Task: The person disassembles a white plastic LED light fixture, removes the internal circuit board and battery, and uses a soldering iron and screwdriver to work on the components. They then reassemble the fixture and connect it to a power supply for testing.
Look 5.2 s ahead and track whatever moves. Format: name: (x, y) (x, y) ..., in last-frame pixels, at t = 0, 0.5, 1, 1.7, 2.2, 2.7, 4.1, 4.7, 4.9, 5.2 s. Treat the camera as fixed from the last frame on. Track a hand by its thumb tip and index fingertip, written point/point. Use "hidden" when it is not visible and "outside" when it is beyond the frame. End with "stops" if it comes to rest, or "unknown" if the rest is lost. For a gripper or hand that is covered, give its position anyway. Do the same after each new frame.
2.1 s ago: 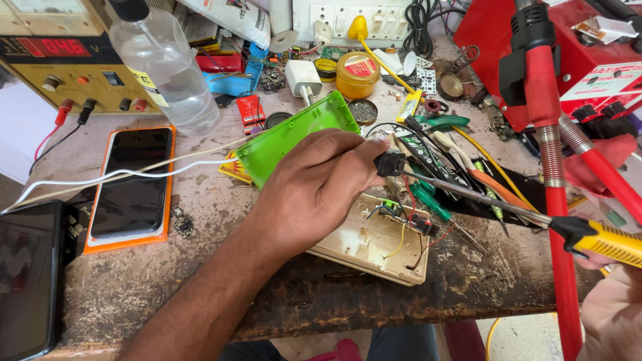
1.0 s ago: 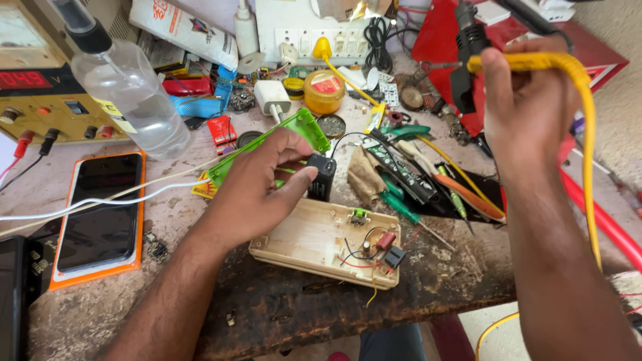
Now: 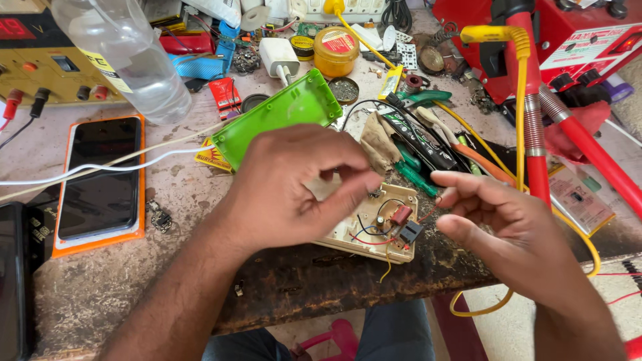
small green circuit board with wires: (400, 224) (401, 227) (397, 200) (384, 167) (394, 171) (407, 172) (431, 187) (423, 180) (424, 180) (419, 186)
left hand: (372, 182)/(359, 177) (379, 263)/(376, 241) (373, 174)/(367, 165) (349, 138)/(343, 142) (358, 147)/(356, 147) (351, 145)/(347, 131) (393, 225)/(409, 187) (397, 218)/(421, 149) (399, 218)/(421, 148) (401, 218)/(412, 167)
right hand: (444, 224)/(436, 183) (444, 212)/(442, 195) (422, 225)/(419, 177) (397, 203)/(403, 141) (399, 209)/(409, 144) (408, 204)/(425, 147) (421, 224)/(447, 166) (421, 228)/(451, 159) (425, 226)/(450, 164) (430, 208)/(441, 165)

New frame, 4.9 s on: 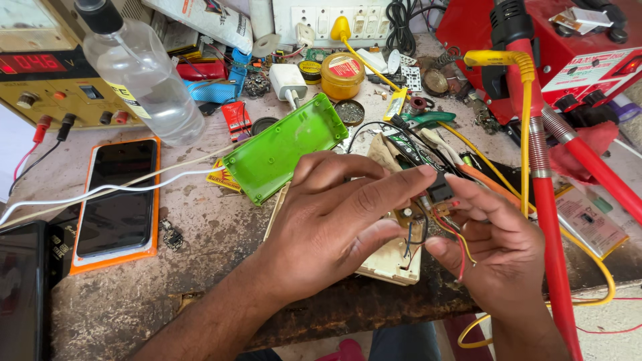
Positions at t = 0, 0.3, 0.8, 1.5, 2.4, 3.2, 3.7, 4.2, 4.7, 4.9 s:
yellow soldering iron: (485, 58) (485, 58) (485, 58) (485, 58) (485, 58) (485, 58) (485, 58) (485, 58) (485, 58) (484, 43)
small green circuit board with wires: (428, 202) (423, 207) (421, 216) (416, 209) (406, 215) (407, 195) (421, 184) (398, 191) (383, 169) (385, 172)
left hand: (404, 238)/(424, 170) (406, 238)/(416, 188) (395, 232)/(401, 202) (393, 240)/(395, 205) (395, 236)/(394, 216) (396, 215)/(392, 198) (389, 206)/(387, 165) (390, 225)/(395, 155) (381, 202)/(373, 139) (385, 211)/(377, 142)
right hand: (432, 245)/(456, 183) (437, 227)/(447, 184) (453, 211)/(429, 187) (434, 213)/(422, 184) (390, 238)/(405, 183) (398, 237)/(414, 175) (406, 215)/(441, 155) (408, 218)/(429, 164) (455, 144)/(485, 108) (459, 80)/(516, 64)

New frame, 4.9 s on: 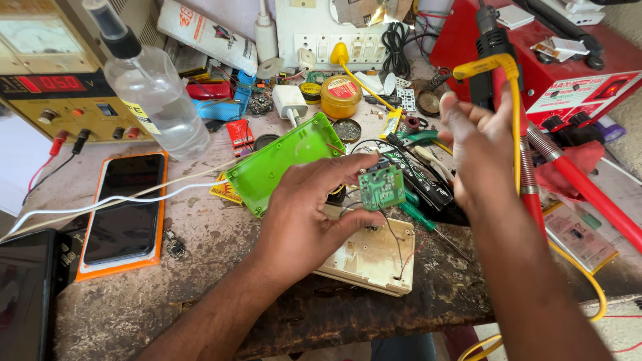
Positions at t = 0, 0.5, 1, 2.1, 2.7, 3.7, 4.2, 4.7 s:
yellow soldering iron: (473, 68) (547, 80) (568, 290) (536, 294) (600, 244) (553, 199) (441, 203) (444, 199)
small green circuit board with wires: (381, 188) (380, 186) (377, 184) (372, 181) (314, 116) (275, 186) hidden hidden
left hand: (381, 225)/(373, 159) (380, 228)/(372, 160) (377, 224)/(367, 158) (372, 219)/(365, 159) (330, 162)/(288, 96) (280, 194)/(284, 148) (342, 209)/(343, 173) (366, 226)/(348, 160)
right hand: (453, 102)/(507, 87) (540, 108)/(537, 100) (567, 281)/(538, 273) (543, 276)/(509, 282) (624, 267)/(588, 251) (597, 213)/(565, 202) (399, 240)/(429, 194) (412, 221)/(440, 194)

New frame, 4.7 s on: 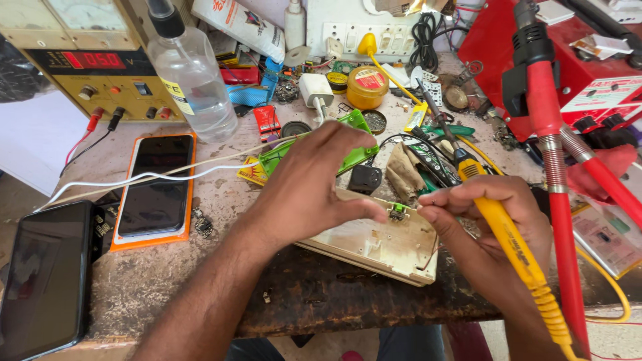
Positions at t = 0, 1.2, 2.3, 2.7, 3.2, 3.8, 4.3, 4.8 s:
yellow soldering iron: (480, 189) (379, 165) (466, 213) (466, 214) (626, 285) (580, 293) (580, 289) (584, 286)
black rectangular battery: (364, 179) (364, 179) (398, 214) (400, 214) (396, 215) stops
off-white plastic LED light housing: (368, 239) (350, 247) stops
left hand: (387, 216)/(372, 150) (367, 252)/(366, 236) (389, 238)/(384, 228) stops
right hand: (432, 215)/(464, 189) (350, 203)/(357, 156) (392, 230)/(416, 197) (391, 236)/(413, 195) (641, 315)/(621, 256) (608, 307)/(588, 290) (606, 293)/(584, 289) (613, 292)/(590, 284)

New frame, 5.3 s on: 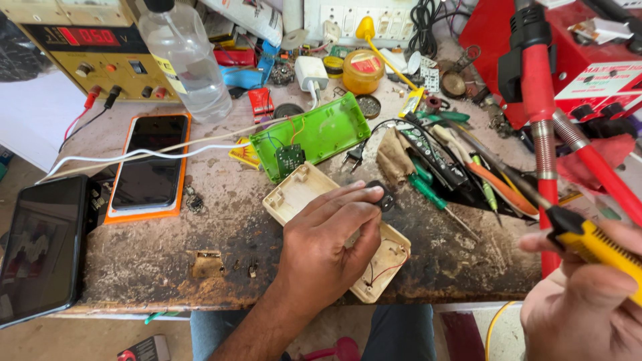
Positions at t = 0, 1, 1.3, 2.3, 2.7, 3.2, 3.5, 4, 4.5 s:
yellow soldering iron: (592, 244) (524, 35) (496, 67) stops
black rectangular battery: (380, 197) (393, 193) (393, 193) (394, 192) (383, 186) (386, 154) (388, 156) (395, 163) (395, 162)
off-white plastic LED light housing: (337, 232) (337, 232) (337, 232) (337, 232) (341, 228) (350, 192) stops
left hand: (376, 219)/(372, 207) (366, 214)/(362, 200) (351, 202)/(354, 188) (395, 217)/(388, 170) (384, 207)/(381, 163) (384, 173)/(385, 135) (385, 175)/(388, 141) (387, 176)/(401, 143) (386, 174)/(400, 142)
right hand: (621, 276)/(586, 249) (488, 47)/(515, 41) (449, 119)/(503, 76) (409, 237)/(417, 201) (418, 224)/(423, 210) (416, 174)/(419, 164) (412, 167)/(412, 162) stops

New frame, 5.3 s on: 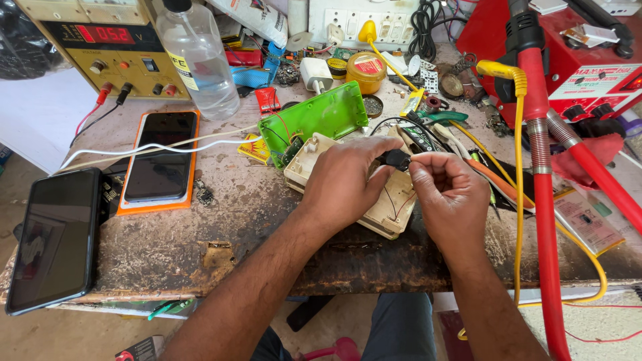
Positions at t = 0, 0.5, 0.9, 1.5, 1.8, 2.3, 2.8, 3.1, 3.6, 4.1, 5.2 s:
black rectangular battery: (395, 159) (397, 158) (383, 149) (383, 149) (383, 149) (383, 149) (383, 149) (383, 149) (390, 165) (404, 139) (403, 169)
off-white plastic LED light housing: (353, 187) (353, 187) (364, 193) (362, 198) (362, 199) (352, 189) (367, 189) (359, 200) (350, 205) stops
left hand: (389, 171)/(399, 143) (391, 189)/(399, 134) (336, 224)/(360, 153) (333, 234)/(359, 150) (332, 241)/(361, 148) (337, 224)/(283, 148) (318, 200)/(306, 166) (343, 161)/(364, 121) (372, 181)/(384, 159) (387, 124)/(397, 107) (395, 145)/(403, 154)
right hand: (414, 166)/(415, 160) (415, 163)/(422, 155) (412, 165)/(418, 157) (408, 172)/(411, 159) (366, 242)/(384, 157) (366, 222)/(378, 143) (389, 227)/(412, 137) (378, 248)/(407, 145) (436, 196)/(435, 174) (431, 199)/(433, 190) (436, 187)/(433, 182)

